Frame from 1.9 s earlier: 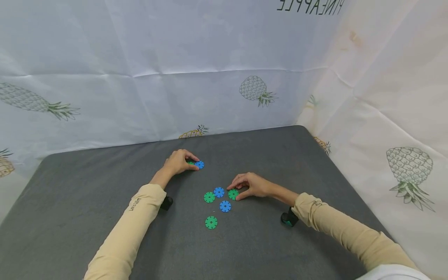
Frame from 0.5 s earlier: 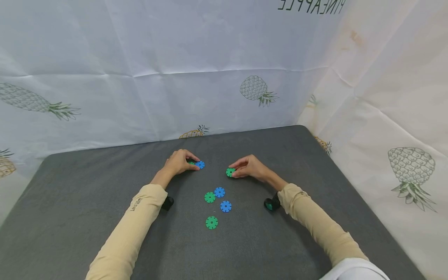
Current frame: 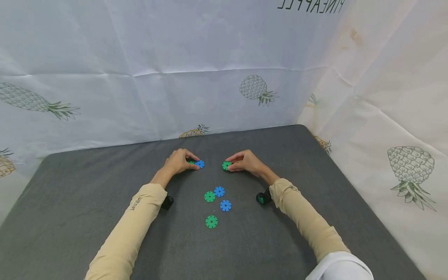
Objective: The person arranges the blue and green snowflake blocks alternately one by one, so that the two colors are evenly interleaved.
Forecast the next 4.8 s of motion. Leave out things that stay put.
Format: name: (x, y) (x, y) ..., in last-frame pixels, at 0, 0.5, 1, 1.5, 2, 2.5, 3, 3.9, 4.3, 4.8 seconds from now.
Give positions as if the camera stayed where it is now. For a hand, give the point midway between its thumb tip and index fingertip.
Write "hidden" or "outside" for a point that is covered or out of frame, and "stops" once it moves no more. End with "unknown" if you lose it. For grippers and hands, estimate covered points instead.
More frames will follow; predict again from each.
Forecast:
green snowflake block: (227, 166) (221, 161) (214, 159) (211, 161) stops
right hand: (227, 166) (222, 161) (213, 159) (209, 161) stops

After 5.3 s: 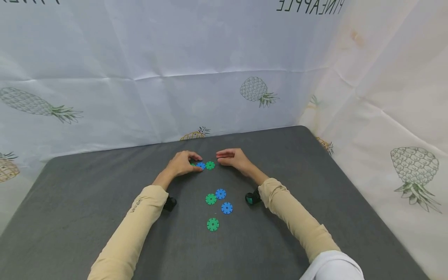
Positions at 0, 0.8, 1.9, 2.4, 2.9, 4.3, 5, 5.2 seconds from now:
green snowflake block: (213, 224) (213, 224) (213, 224) (213, 224) (213, 227) (225, 209) (233, 177) (231, 171)
left hand: (201, 166) (209, 165) stops
right hand: (217, 159) (233, 175) (220, 212) (212, 227) (211, 231) (223, 212) (234, 180) (231, 174)

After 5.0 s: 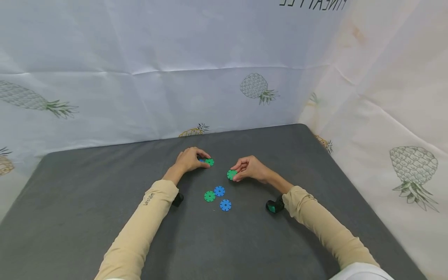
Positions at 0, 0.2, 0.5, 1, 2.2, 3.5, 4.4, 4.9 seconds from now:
green snowflake block: (232, 175) (230, 169) (228, 163) (232, 173) (236, 187) hidden (237, 186) (237, 186)
blue snowflake block: (225, 205) (225, 205) (225, 205) (225, 205) (225, 205) (228, 199) (233, 173) (231, 164)
right hand: (233, 178) (230, 172) (229, 165) (233, 175) (234, 188) (227, 201) (233, 172) (231, 164)

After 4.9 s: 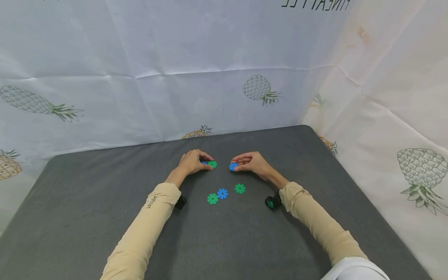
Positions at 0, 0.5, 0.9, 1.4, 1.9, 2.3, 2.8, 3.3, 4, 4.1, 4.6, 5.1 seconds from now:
blue snowflake block: (234, 166) (230, 161) (226, 162) (223, 162) stops
left hand: (212, 165) (212, 165) (212, 165) (212, 165) (212, 165) (212, 165) (212, 165) (212, 165) (213, 164) (215, 164) (222, 163) (223, 164)
right hand: (234, 166) (230, 159) (225, 160) (221, 161) (221, 162) (225, 163) (223, 162) (223, 163) (226, 161) (228, 160) (238, 170) (240, 187)

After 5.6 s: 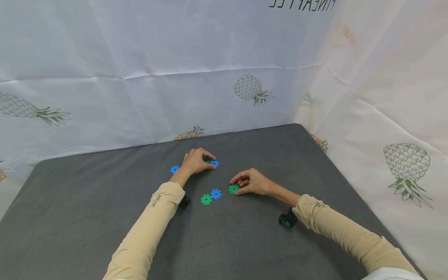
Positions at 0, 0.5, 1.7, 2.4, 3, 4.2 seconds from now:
green snowflake block: (234, 189) (233, 184) (234, 160) (227, 159) (224, 162) (223, 163)
right hand: (233, 190) (233, 187) (235, 160) (228, 158) (223, 162) (224, 162)

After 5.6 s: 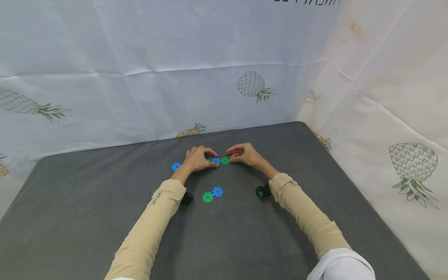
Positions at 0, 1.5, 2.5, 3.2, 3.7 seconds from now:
green snowflake block: (208, 197) (208, 197) (211, 202) (218, 207) (218, 208)
right hand: (228, 157) (210, 197) (208, 203) (215, 210) (221, 191)

